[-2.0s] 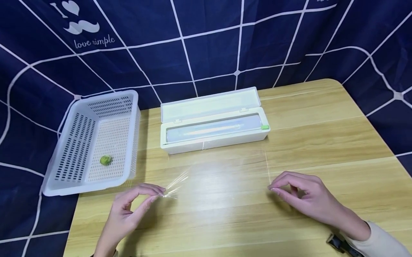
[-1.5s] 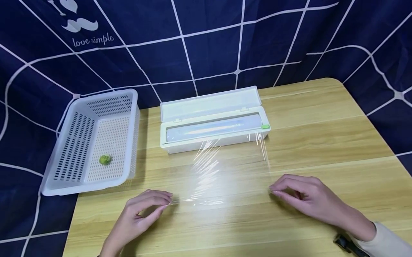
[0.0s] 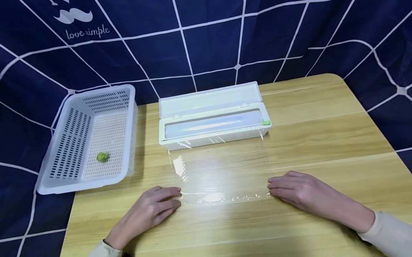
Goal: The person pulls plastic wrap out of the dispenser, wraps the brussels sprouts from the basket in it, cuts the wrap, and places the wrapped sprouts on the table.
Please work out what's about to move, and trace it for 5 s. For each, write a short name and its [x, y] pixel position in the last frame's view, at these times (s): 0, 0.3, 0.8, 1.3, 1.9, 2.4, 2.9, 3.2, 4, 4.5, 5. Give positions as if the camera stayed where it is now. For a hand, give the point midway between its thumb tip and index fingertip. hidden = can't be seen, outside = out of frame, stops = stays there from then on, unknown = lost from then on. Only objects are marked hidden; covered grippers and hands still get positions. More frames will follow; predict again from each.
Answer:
left hand: [184, 207] [183, 207] [184, 207] [181, 207] [176, 202] [161, 188] [143, 176] [125, 164] [102, 151] [93, 146] [94, 146]
right hand: [281, 194] [280, 194] [285, 198] [286, 200] [283, 189] [280, 169] [280, 161] [279, 162] [278, 161] stops

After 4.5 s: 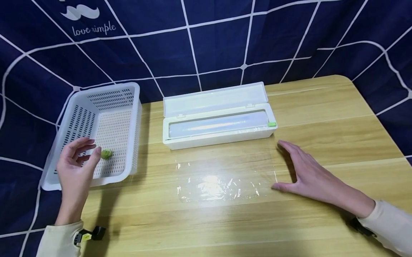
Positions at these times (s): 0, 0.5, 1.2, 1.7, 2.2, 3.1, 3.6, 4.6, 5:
green brussels sprout: [106, 154] [106, 154] [106, 154] [106, 154] [105, 153] [101, 149] [94, 143] [93, 132] [98, 133]
left hand: [97, 143] [97, 143] [106, 148] [109, 150] [108, 153] [107, 149] [98, 143] [97, 131] [102, 132]
right hand: [282, 163] [284, 161] [285, 160] [284, 160] [283, 161] [281, 161] [284, 160] [288, 154] [288, 156]

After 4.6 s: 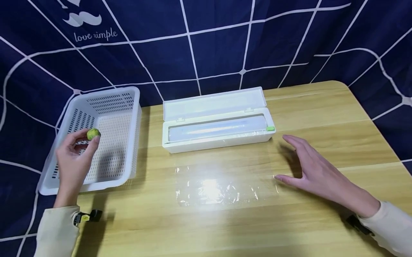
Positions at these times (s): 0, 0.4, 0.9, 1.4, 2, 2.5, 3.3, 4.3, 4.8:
green brussels sprout: [93, 135] [99, 135] [114, 135] [134, 142] [158, 149] [177, 159] [202, 171] [223, 184] [226, 188]
left hand: [97, 134] [103, 135] [117, 137] [138, 144] [163, 152] [182, 162] [209, 176] [231, 189] [233, 192]
right hand: [287, 158] [287, 160] [284, 161] [283, 161] [283, 162] [283, 163] [283, 165] [280, 167] [280, 169]

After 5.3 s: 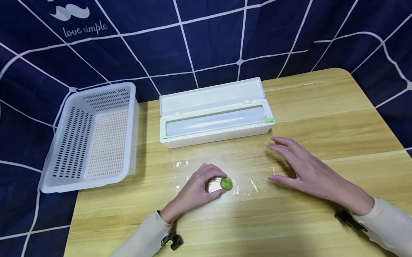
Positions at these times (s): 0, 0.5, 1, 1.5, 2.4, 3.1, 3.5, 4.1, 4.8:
left hand: [233, 188] [233, 188] [225, 187] [214, 189] [195, 199] [190, 203] [188, 202] [187, 202] [186, 197]
right hand: [277, 163] [274, 163] [273, 169] [276, 179] [281, 191] [283, 192] [284, 191] [285, 190] [285, 183]

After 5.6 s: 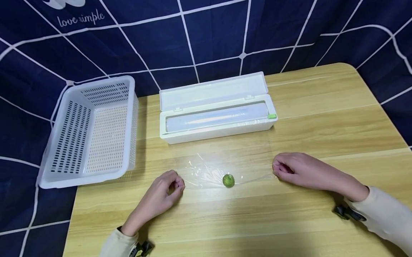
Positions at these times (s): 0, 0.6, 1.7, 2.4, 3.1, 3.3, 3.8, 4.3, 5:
left hand: [186, 190] [187, 189] [188, 176] [197, 162] [202, 162] [204, 161] [208, 159] [226, 142] [254, 125]
right hand: [285, 173] [284, 171] [284, 153] [284, 117] [277, 115] stops

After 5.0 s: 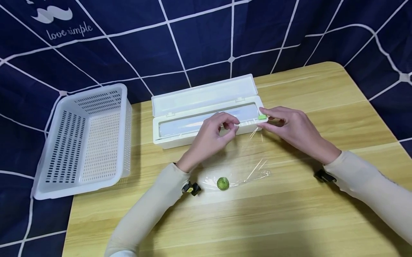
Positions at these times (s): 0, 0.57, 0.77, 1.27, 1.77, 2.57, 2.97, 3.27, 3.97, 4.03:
left hand: [244, 127] [257, 121] [258, 120] [264, 119] [267, 119] [265, 120] stops

